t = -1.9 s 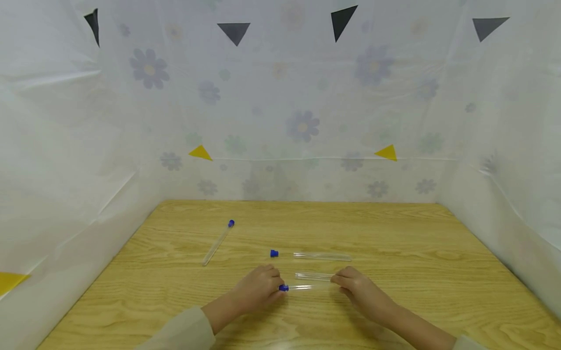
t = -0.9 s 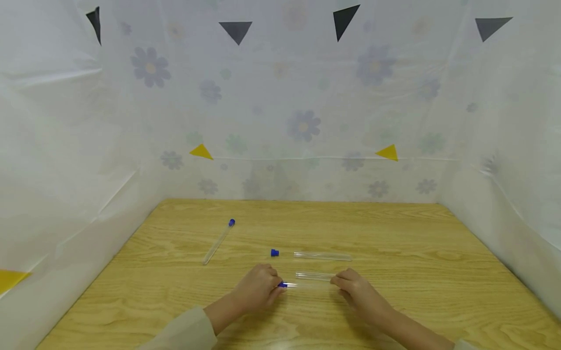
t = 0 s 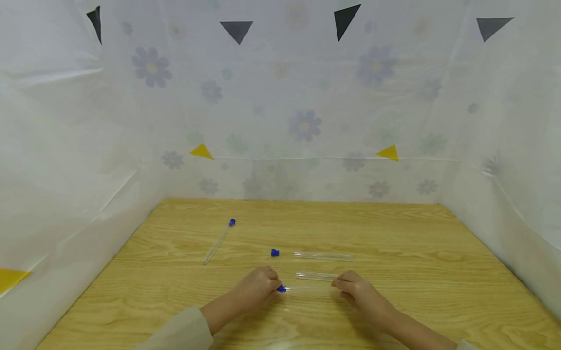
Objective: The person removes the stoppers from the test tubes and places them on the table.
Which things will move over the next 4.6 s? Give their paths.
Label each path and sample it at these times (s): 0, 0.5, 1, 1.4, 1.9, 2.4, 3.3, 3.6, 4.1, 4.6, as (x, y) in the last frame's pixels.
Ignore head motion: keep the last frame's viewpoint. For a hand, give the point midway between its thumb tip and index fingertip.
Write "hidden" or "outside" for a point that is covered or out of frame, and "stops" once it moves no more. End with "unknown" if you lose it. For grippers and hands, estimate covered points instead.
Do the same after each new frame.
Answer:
clear glass test tube: (320, 290) (321, 292) (326, 295) stops
blue stopper: (280, 289) (281, 291) (276, 293) (274, 293) stops
left hand: (283, 293) (282, 293) (278, 296) (275, 296) (275, 296) (274, 295) (276, 297) (276, 296) (273, 295) (267, 284)
right hand: (338, 291) (339, 293) (344, 295) (345, 297) (346, 298) (346, 299) (344, 300) (342, 299) (339, 294) (329, 287)

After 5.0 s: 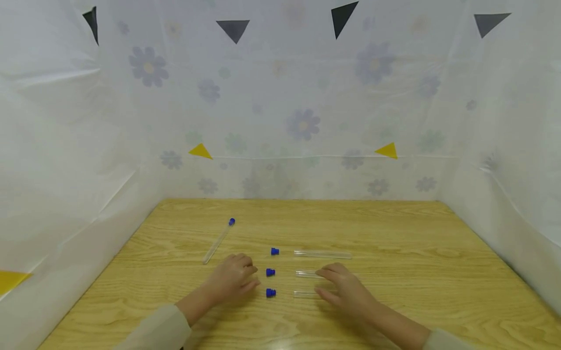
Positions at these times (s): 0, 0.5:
left hand: (261, 277) (247, 266)
right hand: (317, 282) (300, 275)

